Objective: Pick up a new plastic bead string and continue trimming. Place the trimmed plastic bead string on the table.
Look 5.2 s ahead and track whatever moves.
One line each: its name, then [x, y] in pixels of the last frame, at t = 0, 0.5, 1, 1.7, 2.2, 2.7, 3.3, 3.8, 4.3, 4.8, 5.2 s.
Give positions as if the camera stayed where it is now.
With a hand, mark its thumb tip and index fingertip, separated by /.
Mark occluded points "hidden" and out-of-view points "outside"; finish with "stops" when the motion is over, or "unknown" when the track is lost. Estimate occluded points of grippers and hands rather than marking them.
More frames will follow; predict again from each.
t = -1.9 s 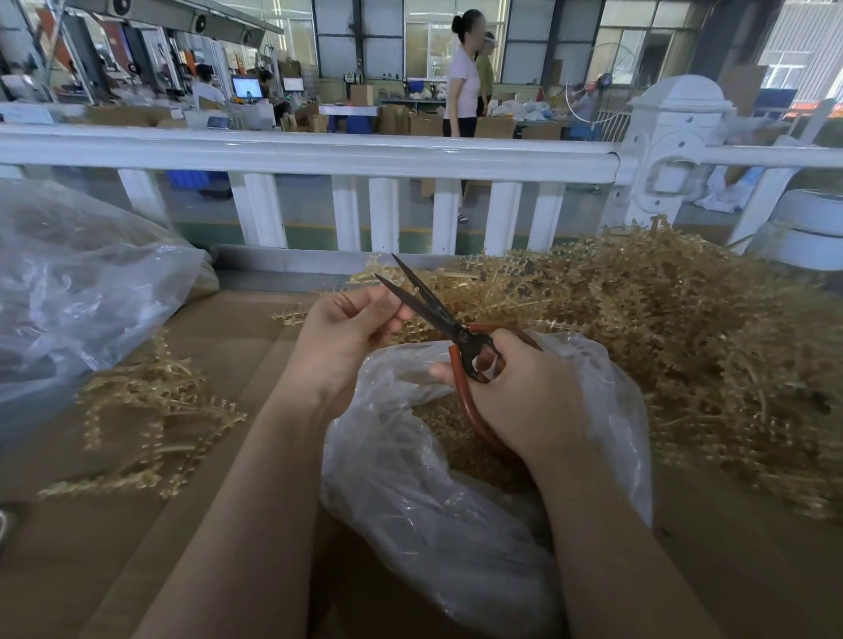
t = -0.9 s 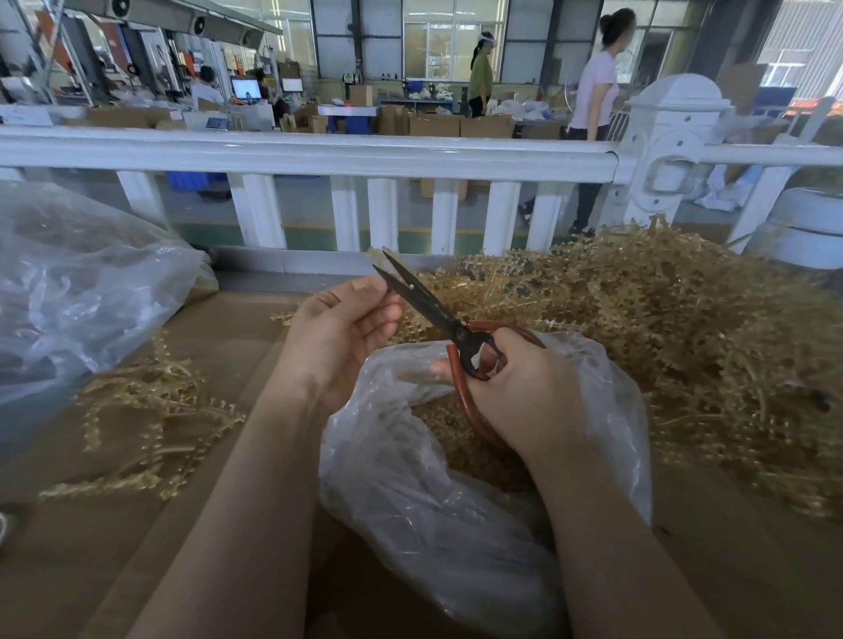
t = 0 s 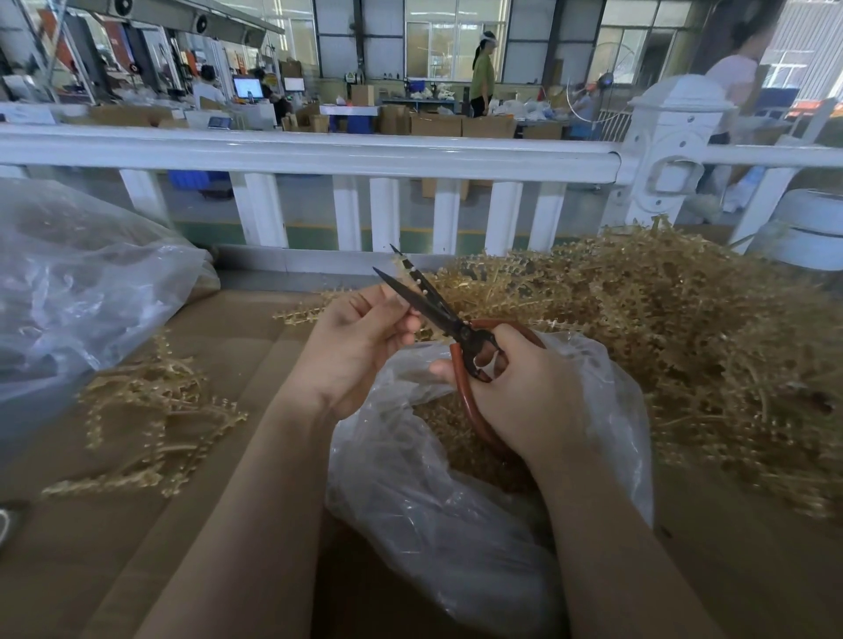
red-handled scissors: [465, 336] [468, 335] [464, 339] [468, 338] [467, 338] [468, 336] [464, 337] [462, 337] [479, 327] stops
golden plastic bead string: [419, 295] [424, 297] [424, 307] [426, 310] [428, 312] [433, 310] [425, 315] [420, 316] [384, 333] [368, 324] [289, 321]
left hand: [410, 298]/[427, 306] [413, 304]/[418, 300] [408, 302]/[418, 305] [403, 299]/[405, 298] [403, 302]/[410, 303] [408, 305]/[418, 304] [413, 300]/[429, 294] [405, 297]/[420, 295] [350, 298]/[353, 295] [326, 286]/[331, 281] [247, 291]/[243, 292]
right hand: [433, 362]/[474, 363] [438, 360]/[483, 372] [434, 361]/[473, 366] [436, 365]/[477, 372] [438, 364]/[468, 365] [436, 366]/[470, 367] [432, 366]/[461, 370] [432, 365]/[465, 371] [446, 350]/[473, 353] [454, 344]/[488, 362] [446, 351]/[483, 363]

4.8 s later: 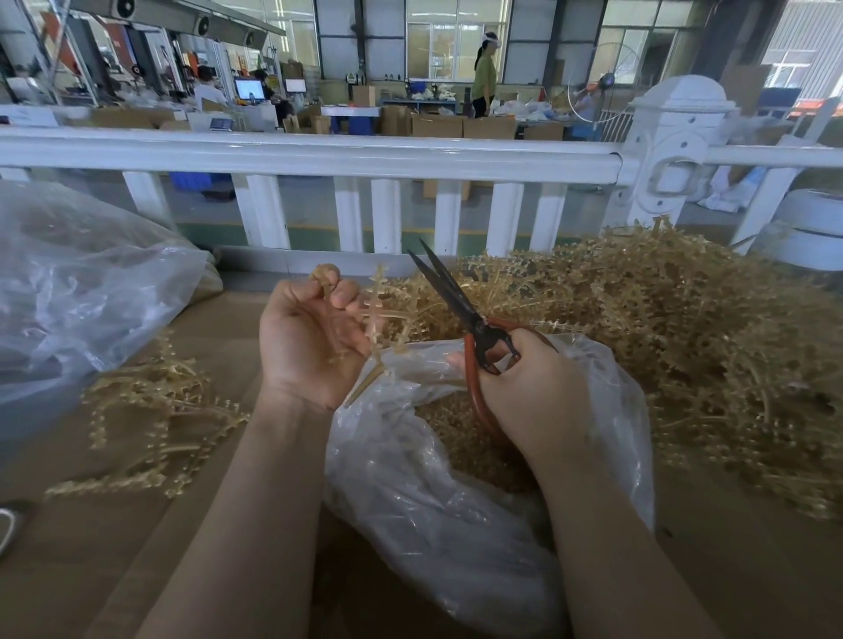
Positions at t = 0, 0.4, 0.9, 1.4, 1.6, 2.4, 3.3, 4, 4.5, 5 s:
red-handled scissors: [479, 329] [477, 332] [471, 337] [475, 332] [474, 333] [466, 342] [459, 347] [504, 312] [519, 304] [529, 299]
golden plastic bead string: [370, 325] [291, 323] [210, 342] [215, 379] stops
golden plastic bead string: hidden hidden hidden hidden hidden [335, 326] [355, 284] [417, 298] [429, 307] [441, 324]
left hand: [328, 288]/[333, 283] [250, 293]/[246, 294] [202, 348]/[157, 335] [383, 362]/[389, 325] [384, 363]/[385, 330] [360, 359]/[330, 306] [341, 290]/[347, 278] [377, 302]/[386, 303] [398, 308]/[413, 307] [415, 316]/[424, 319]
right hand: [456, 345]/[490, 363] [448, 352]/[484, 364] [453, 350]/[491, 372] [456, 350]/[497, 355] [455, 350]/[497, 357] [444, 359]/[489, 360] [436, 365]/[475, 363] [466, 328]/[484, 344] [471, 337]/[491, 337] [480, 336]/[498, 331]

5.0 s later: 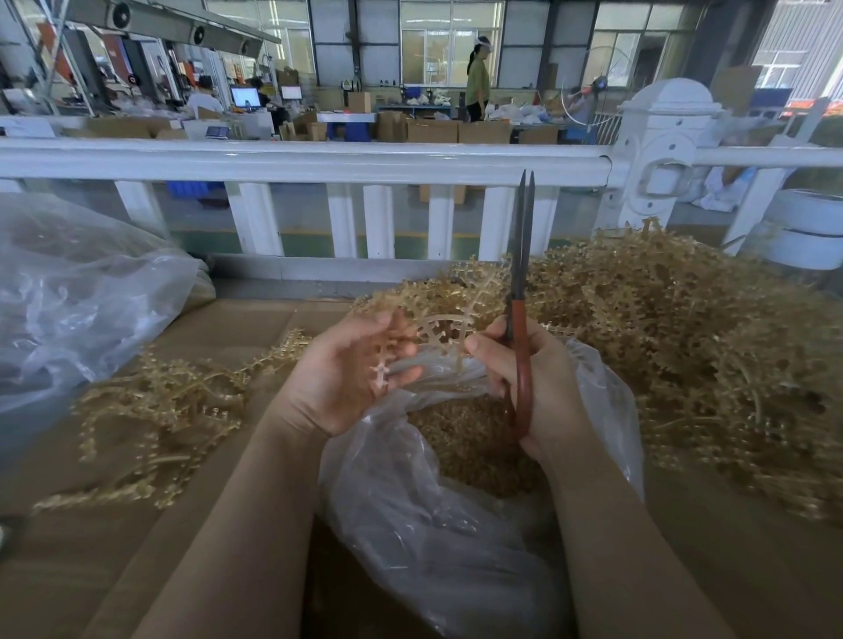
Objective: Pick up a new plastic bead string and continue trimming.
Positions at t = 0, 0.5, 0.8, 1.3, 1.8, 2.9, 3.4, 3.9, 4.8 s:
red-handled scissors: [518, 303] [509, 308] [507, 307] [500, 309] [463, 336] [453, 342] stops
golden plastic bead string: [431, 329] [423, 331] [425, 331] [418, 329] [370, 282] [368, 287] [365, 289] [366, 288] [375, 289]
left hand: [403, 322]/[414, 324] [457, 381]/[456, 364] [463, 374]/[462, 363] [457, 364]/[459, 356] [395, 310]/[392, 301] [402, 313]/[399, 298] [399, 314]/[390, 297] [397, 314]/[391, 295] [410, 322]/[404, 307]
right hand: [469, 341]/[488, 335] [460, 346]/[481, 341] [461, 346]/[479, 341] [452, 342]/[473, 338] [425, 369]/[470, 358] [415, 379]/[476, 375] [417, 378]/[482, 376] [415, 384]/[469, 382] [419, 375]/[478, 374]

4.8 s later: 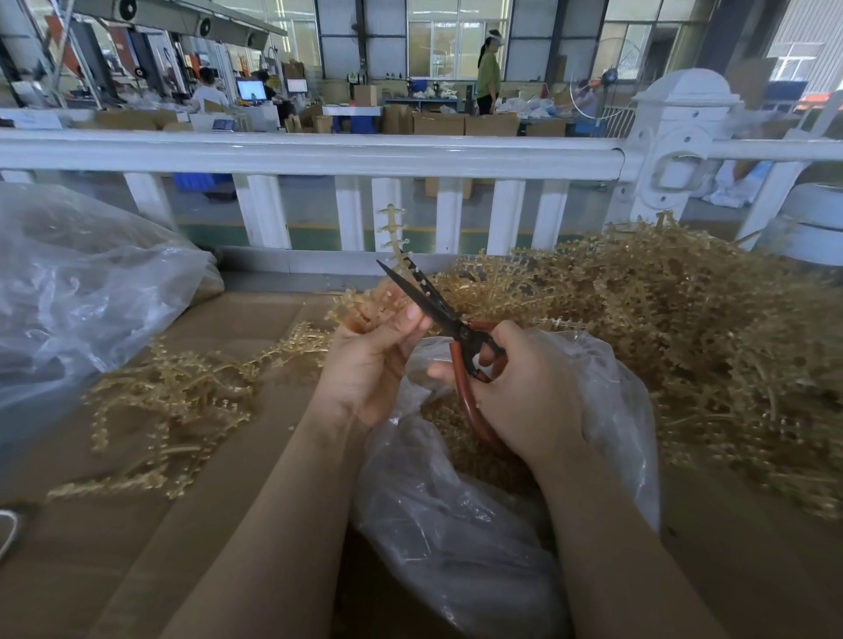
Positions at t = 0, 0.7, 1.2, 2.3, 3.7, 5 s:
red-handled scissors: [464, 335] [478, 324] [515, 304] [476, 324] [458, 339] [457, 342]
golden plastic bead string: [386, 282] [385, 286] [437, 317] [425, 303] [392, 312] [390, 323]
left hand: [421, 315]/[415, 299] [414, 314]/[411, 296] [474, 346]/[466, 316] [431, 301]/[433, 314] [403, 302]/[405, 325] [396, 310]/[408, 298]
right hand: [430, 369]/[488, 368] [450, 347]/[478, 361] [473, 325]/[477, 322] [437, 351]/[467, 356] [425, 369]/[469, 365] [424, 371]/[468, 367]

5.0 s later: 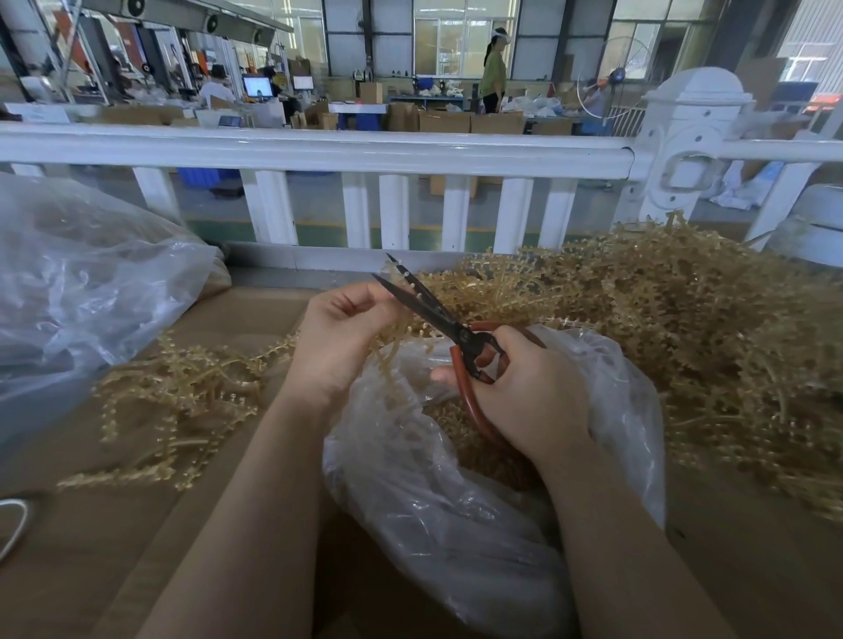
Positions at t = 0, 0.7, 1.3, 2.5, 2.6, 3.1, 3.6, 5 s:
red-handled scissors: [465, 339] [469, 335] [466, 340] [468, 334] [470, 333] [467, 335] [481, 323] [521, 296]
golden plastic bead string: [399, 319] [413, 325] [410, 325] [421, 330] [423, 330] [418, 330] [435, 332] [461, 315]
left hand: [405, 306]/[417, 295] [427, 314]/[431, 306] [416, 311]/[425, 303] [420, 308]/[430, 306] [423, 309]/[436, 303] [414, 309]/[426, 306] [444, 308]/[444, 301] [462, 315]/[444, 308]
right hand: [433, 367]/[475, 364] [435, 365]/[487, 370] [434, 370]/[476, 371] [434, 367]/[481, 377] [433, 367]/[484, 378] [430, 367]/[486, 376] [452, 348]/[455, 351] [470, 342]/[483, 332]

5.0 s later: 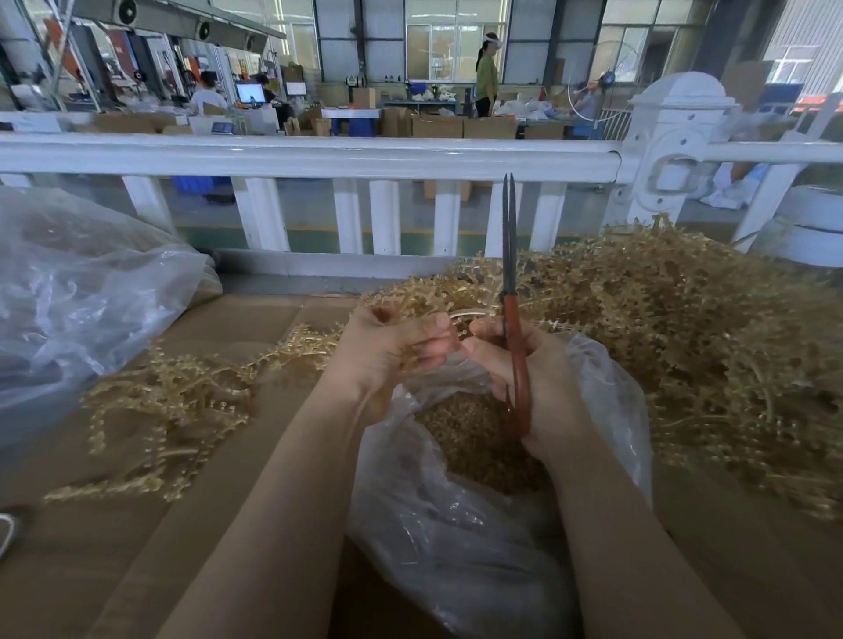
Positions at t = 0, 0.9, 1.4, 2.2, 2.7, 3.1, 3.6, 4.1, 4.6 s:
red-handled scissors: [510, 300] [513, 300] [457, 335] [456, 340] [456, 339] [458, 337] [457, 338] [457, 338] [480, 319]
golden plastic bead string: [450, 320] [437, 297] [379, 269] [360, 266] [358, 266] [370, 270] [370, 274] [375, 277] [416, 309]
left hand: [451, 321]/[434, 313] [449, 328]/[455, 325] [406, 301]/[400, 292] [405, 307]/[400, 296] [406, 307]/[398, 294] [408, 314]/[409, 303] [404, 319]/[410, 309] [410, 321]/[413, 311] [437, 331]/[435, 326]
right hand: [460, 347]/[472, 337] [466, 334]/[474, 328] [421, 369]/[453, 359] [419, 374]/[476, 378] [419, 375]/[479, 383] [422, 370]/[478, 371] [427, 371]/[471, 368] [422, 372]/[487, 380] [449, 336]/[473, 375]

